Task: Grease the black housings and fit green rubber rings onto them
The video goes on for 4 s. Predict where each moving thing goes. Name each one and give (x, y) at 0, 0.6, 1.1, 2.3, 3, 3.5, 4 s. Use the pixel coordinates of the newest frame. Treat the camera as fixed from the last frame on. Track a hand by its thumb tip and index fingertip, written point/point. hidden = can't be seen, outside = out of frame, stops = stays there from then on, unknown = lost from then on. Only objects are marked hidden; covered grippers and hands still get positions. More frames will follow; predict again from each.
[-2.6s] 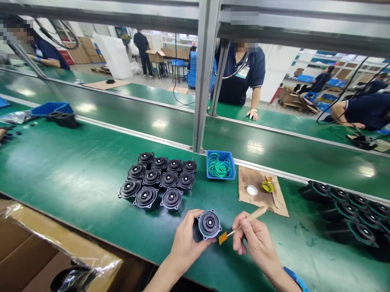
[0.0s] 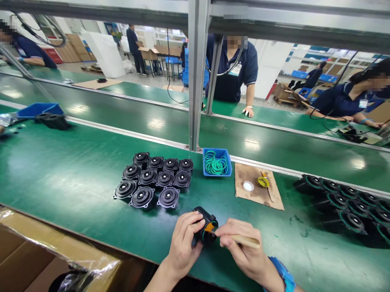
wooden-handled brush: (233, 236) (238, 219) (226, 235) (267, 208) (231, 224) (325, 186) (324, 183)
black round housing: (206, 226) (206, 228) (205, 226) (205, 231) (216, 237) (307, 191) (309, 190)
green rubber ring: (208, 230) (208, 231) (209, 226) (205, 232) (218, 238) hidden hidden
left hand: (196, 232)/(204, 224) (197, 229)/(204, 222) (205, 230)/(208, 215) (214, 247)/(201, 218) (216, 255)/(204, 218) (204, 233)/(204, 217) (179, 212)/(176, 194)
right hand: (223, 237)/(216, 243) (230, 215)/(231, 235) (219, 234)/(215, 241) (263, 206)/(251, 205) (213, 264)/(226, 239) (299, 188)/(307, 187) (292, 177)/(300, 180)

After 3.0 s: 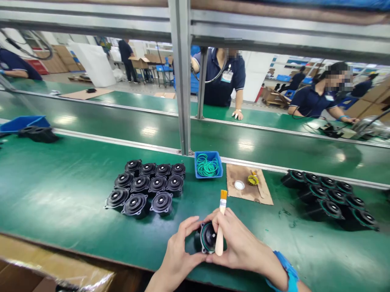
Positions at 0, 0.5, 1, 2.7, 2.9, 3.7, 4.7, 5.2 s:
wooden-handled brush: (221, 222) (305, 179) (303, 176) (265, 179) (268, 179) (273, 177) (274, 169) (211, 163)
black round housing: (208, 237) (289, 185) (291, 184) (300, 191) stops
black round housing: (161, 204) (161, 204) (160, 203) hidden (188, 224) stops
green rubber ring: (208, 237) hidden hidden (301, 188) stops
left hand: (209, 255)/(196, 219) (197, 235)/(196, 219) (172, 217)/(167, 199) unknown
right hand: (205, 264)/(216, 237) (284, 184)/(290, 182) (276, 173)/(284, 175) (259, 174)/(259, 184) (264, 174)/(262, 181) (274, 172)/(268, 177) (279, 168)/(266, 166) (208, 169)/(208, 174)

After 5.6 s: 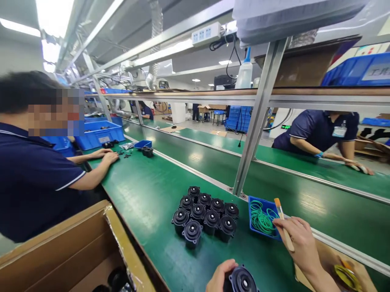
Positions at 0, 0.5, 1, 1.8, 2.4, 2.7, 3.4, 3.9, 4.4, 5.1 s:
wooden-handled brush: (284, 225) outside outside outside outside outside (284, 273) (293, 288) outside outside
black round housing: (244, 286) (245, 285) (247, 290) (248, 287) (244, 284) (245, 284) (246, 287) (246, 290) (247, 291) outside
green rubber ring: (272, 219) (247, 281) (247, 288) (248, 288) (244, 284) (245, 285) (246, 287) outside outside outside
right hand: (276, 225)/(273, 224) outside outside outside outside (290, 290)/outside (281, 262)/(276, 285) (293, 276)/outside (282, 290)/outside outside

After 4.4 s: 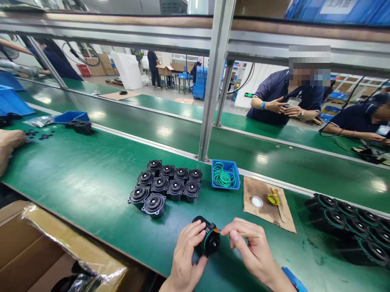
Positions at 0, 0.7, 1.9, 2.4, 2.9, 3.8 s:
wooden-handled brush: (236, 234) (223, 271) (226, 235) (316, 197) (321, 198) (231, 174)
black round housing: (206, 238) (207, 240) (212, 251) (298, 197) (300, 199) (306, 200)
black round housing: (154, 204) (154, 204) (154, 204) (154, 204) (153, 207) (194, 230)
green rubber ring: (210, 241) (211, 238) (212, 252) (298, 195) (302, 196) (309, 198)
left hand: (201, 246)/(205, 235) (204, 245)/(206, 231) (209, 271)/(198, 228) unknown
right hand: (231, 229)/(224, 240) (224, 286)/(220, 286) (213, 268)/(217, 249) (290, 196)/(299, 199) (292, 189)/(296, 196) (230, 178)/(229, 180)

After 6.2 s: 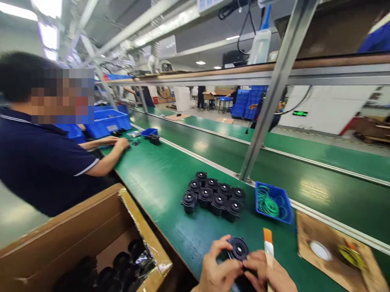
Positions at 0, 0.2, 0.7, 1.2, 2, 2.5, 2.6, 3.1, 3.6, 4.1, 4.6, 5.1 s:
wooden-handled brush: (269, 260) (293, 252) (282, 253) (274, 246) (280, 253) (277, 286) outside outside (319, 273) (271, 277) outside outside
black round housing: (238, 251) (238, 251) (238, 252) (238, 253) (240, 261) (241, 263) (242, 262) (242, 267) (249, 278) (254, 284) (359, 290) outside
green rubber ring: (238, 251) (239, 252) (239, 251) (239, 251) (246, 263) (248, 263) (249, 261) (249, 266) (251, 277) (259, 285) (368, 291) hidden
left hand: (240, 270)/(240, 267) (241, 263)/(227, 234) (242, 266)/(231, 241) (243, 266)/(231, 241) (237, 264)/(239, 253) (242, 267)/(242, 253) (240, 267)/(242, 252) (247, 281)/(241, 252) outside/(246, 257) outside/(249, 254) (240, 248)/(241, 225) (234, 214)/(242, 200)
right hand: (247, 271)/(246, 271) (284, 252)/(266, 240) (283, 237)/(272, 255) (270, 234)/(265, 257) (271, 241)/(265, 259) (263, 281)/(257, 291) outside outside (306, 266)/(292, 268) outside/(262, 281) outside outside

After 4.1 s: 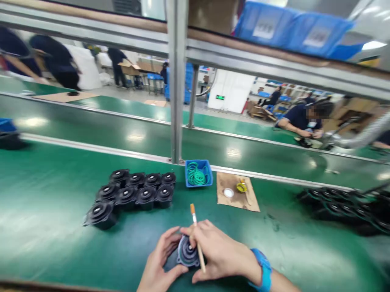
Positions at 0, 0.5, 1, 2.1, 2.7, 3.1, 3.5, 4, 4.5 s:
wooden-handled brush: (197, 238) (257, 203) (309, 200) (204, 222) (207, 232) (207, 246) (218, 211) (208, 223) (208, 209)
black round housing: (189, 251) (243, 209) (304, 209) hidden hidden hidden hidden hidden hidden
black round housing: (164, 195) (164, 195) (166, 197) (185, 233) stops
green rubber ring: (189, 251) (244, 207) hidden hidden hidden hidden hidden hidden hidden
green rubber ring: hidden hidden hidden (183, 220) (183, 232) stops
left hand: (188, 265)/(181, 230) (173, 231)/(171, 210) (165, 202)/(169, 186) (183, 247)/(177, 216) (186, 247)/(176, 236) (178, 243)/(183, 248) (183, 241)/(175, 228) (187, 244)/(178, 224) (187, 244)/(178, 224)
right hand: (193, 282)/(190, 247) (256, 208)/(262, 206) (277, 193)/(291, 197) (195, 220)/(195, 228) (191, 245)/(189, 232) (196, 244)/(188, 250) (220, 207)/(206, 214) (205, 215)/(203, 228) (203, 205)/(201, 217)

